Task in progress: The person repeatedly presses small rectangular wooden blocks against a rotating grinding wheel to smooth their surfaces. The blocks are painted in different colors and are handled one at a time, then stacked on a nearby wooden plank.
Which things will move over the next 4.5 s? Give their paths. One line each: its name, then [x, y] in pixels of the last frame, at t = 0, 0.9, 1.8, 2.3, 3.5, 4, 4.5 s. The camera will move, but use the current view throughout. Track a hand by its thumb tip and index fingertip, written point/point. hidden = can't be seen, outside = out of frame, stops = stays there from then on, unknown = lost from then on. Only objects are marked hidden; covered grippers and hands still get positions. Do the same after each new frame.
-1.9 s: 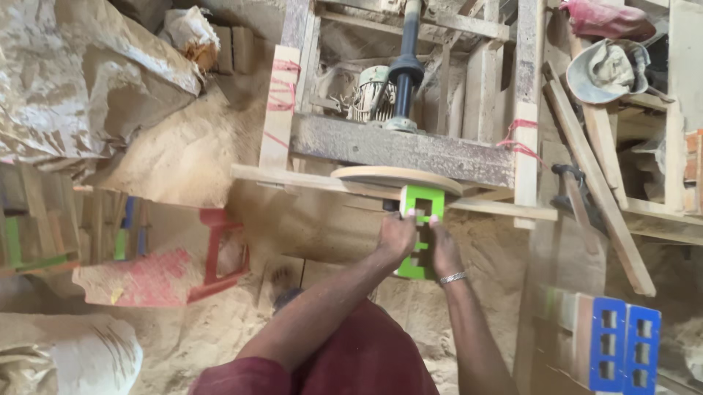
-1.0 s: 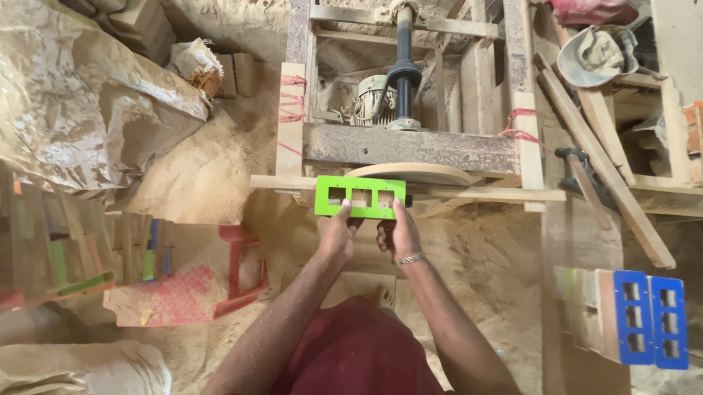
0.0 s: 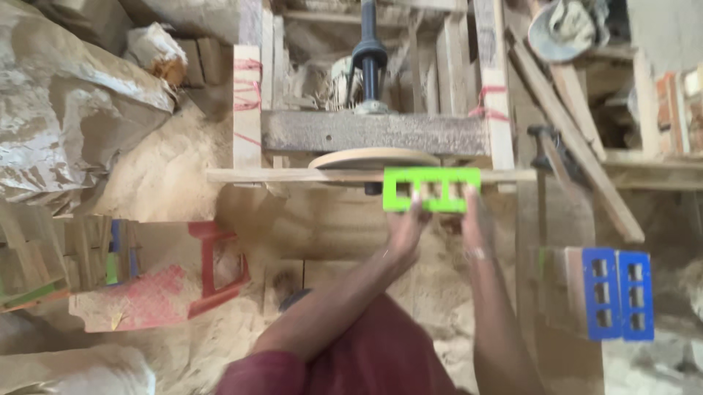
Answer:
green three-hole wooden block: [432, 190] [353, 215] [397, 245] [379, 197] [349, 221] [355, 250] [373, 197]
left hand: [424, 200]/[414, 199] [340, 202]/[347, 211] [381, 236]/[386, 230] [357, 194]/[373, 196] [320, 229]/[337, 232] [325, 246]/[325, 232] [353, 195]/[371, 196]
right hand: [471, 187]/[457, 197] [366, 193]/[360, 207] [416, 224]/[413, 227] [411, 186]/[396, 197] [372, 193]/[366, 200] [385, 248]/[381, 237] [398, 190]/[392, 200]

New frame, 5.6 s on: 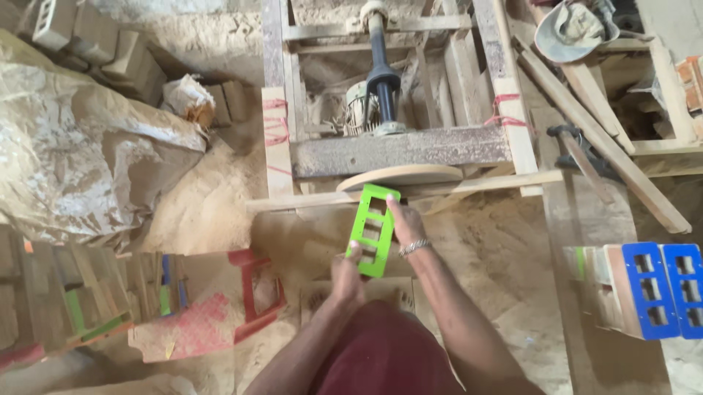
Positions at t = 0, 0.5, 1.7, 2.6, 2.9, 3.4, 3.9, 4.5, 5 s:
green three-hole wooden block: [373, 230] [387, 236] [699, 245] [669, 261] [660, 266] stops
red three-hole wooden block: hidden hidden hidden outside [90, 212] [397, 247] [339, 192] [401, 185] [425, 259]
left hand: [356, 238]/[369, 241] [366, 255]/[356, 238] [426, 279]/[420, 280] outside [185, 243]/[158, 236] [371, 263]/[363, 252] [318, 197]/[320, 199] [387, 193]/[379, 206] [398, 260]/[380, 234]
right hand: [389, 194]/[387, 215] [433, 233]/[415, 219] [611, 239]/[667, 221] [378, 285]/[379, 257] [376, 284]/[367, 263] [430, 252]/[413, 241] [377, 185]/[360, 201] [441, 175]/[421, 196] [445, 245]/[449, 241]

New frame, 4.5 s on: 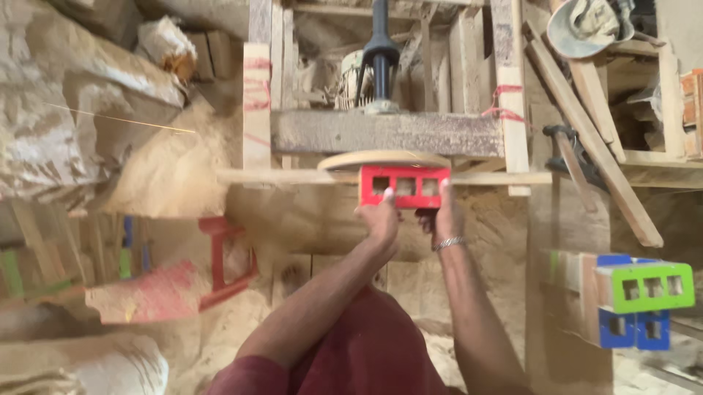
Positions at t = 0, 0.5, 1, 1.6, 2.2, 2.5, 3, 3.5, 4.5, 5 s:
red three-hole wooden block: [405, 187] [425, 268] [359, 219] [419, 207] [351, 207] [343, 191] [421, 188] [403, 261] [435, 214] [389, 209]
left hand: [390, 192]/[380, 204] [398, 265]/[381, 236] [343, 204]/[354, 216] [410, 195]/[414, 202] [338, 213]/[332, 203] [334, 198]/[330, 189] [416, 191]/[399, 198] [392, 252]/[389, 237] [428, 210]/[425, 214] [373, 202]/[379, 196]
right hand: [449, 182]/[425, 200] [447, 257]/[450, 251] [371, 206]/[359, 218] [431, 189]/[419, 199] [394, 210]/[375, 226] [382, 188]/[369, 216] [462, 182]/[444, 201] [421, 235]/[425, 229] [449, 199]/[434, 204] [430, 211]/[411, 210]

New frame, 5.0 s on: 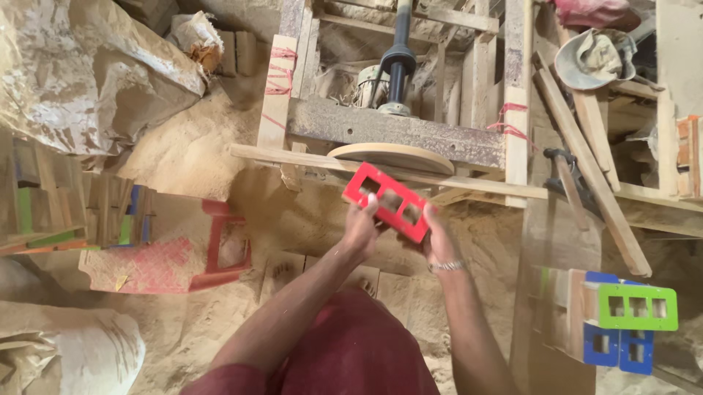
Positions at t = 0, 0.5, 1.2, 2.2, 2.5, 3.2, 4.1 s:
red three-hole wooden block: [389, 202] [379, 216] [367, 216] [392, 198] [383, 213] [363, 218] [379, 241]
left hand: [373, 194]/[380, 189] [373, 197]/[378, 208] [339, 230]/[355, 233] [366, 196]/[379, 197] [363, 194]/[378, 199] [338, 228]/[353, 234] [347, 269]/[333, 239]
right hand: [429, 205]/[410, 205] [407, 242]/[375, 249] [392, 190]/[384, 203] [424, 190]/[416, 193] [415, 213]/[402, 216] [394, 192]/[387, 205] [427, 253]/[401, 230]

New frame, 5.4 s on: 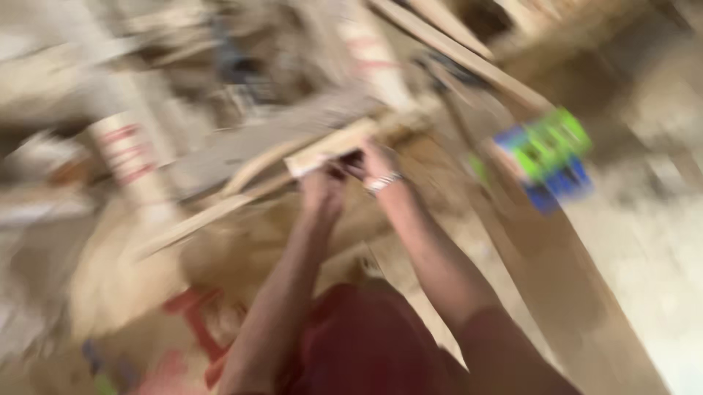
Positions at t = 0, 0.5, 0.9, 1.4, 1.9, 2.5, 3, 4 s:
red three-hole wooden block: [332, 150] [684, 146] [591, 164] [605, 124] hidden hidden [551, 183] [551, 183]
red three-hole wooden block: hidden hidden hidden hidden outside outside [280, 285] [258, 220]
left hand: [327, 155]/[326, 149] [383, 248]/[375, 240] [496, 161]/[481, 139] [473, 171]/[463, 160] [128, 387]/[106, 383] outside [287, 281]/[296, 286] [263, 231]/[267, 232]
right hand: [366, 135]/[354, 139] [593, 185]/[610, 169] [561, 203]/[548, 195] [561, 182]/[570, 163] [378, 270]/[370, 252] [345, 284]/[337, 268] [329, 303]/[311, 264] [294, 195]/[293, 224]

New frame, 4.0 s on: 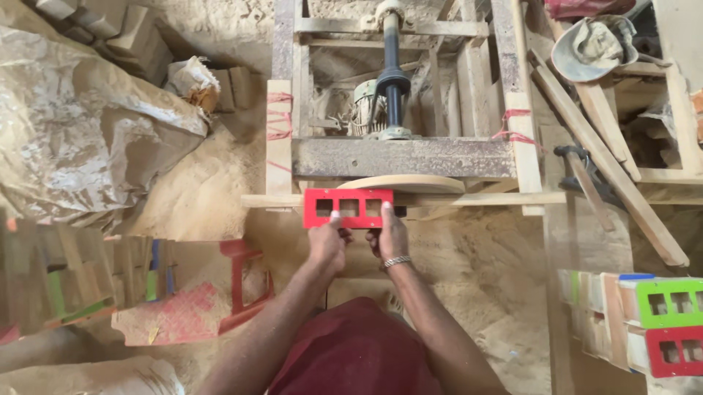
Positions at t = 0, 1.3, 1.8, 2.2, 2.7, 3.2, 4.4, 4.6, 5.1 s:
red three-hole wooden block: [348, 207] [368, 239] [425, 227] [422, 258] [345, 210] [406, 206] [380, 230] [405, 229] [435, 268]
left hand: [338, 217]/[340, 220] [355, 226]/[362, 233] [417, 213]/[420, 221] [408, 247]/[406, 231] [333, 214]/[330, 206] [395, 209]/[397, 218] [370, 213]/[373, 224] [394, 213]/[393, 222] [421, 247]/[427, 242]
right hand: [389, 204]/[372, 227] [379, 219]/[372, 228] [439, 206]/[422, 219] [431, 236]/[427, 236] [385, 206]/[375, 228] [448, 200]/[440, 226] [391, 212]/[377, 224] [417, 211]/[403, 223] [441, 244]/[436, 244]

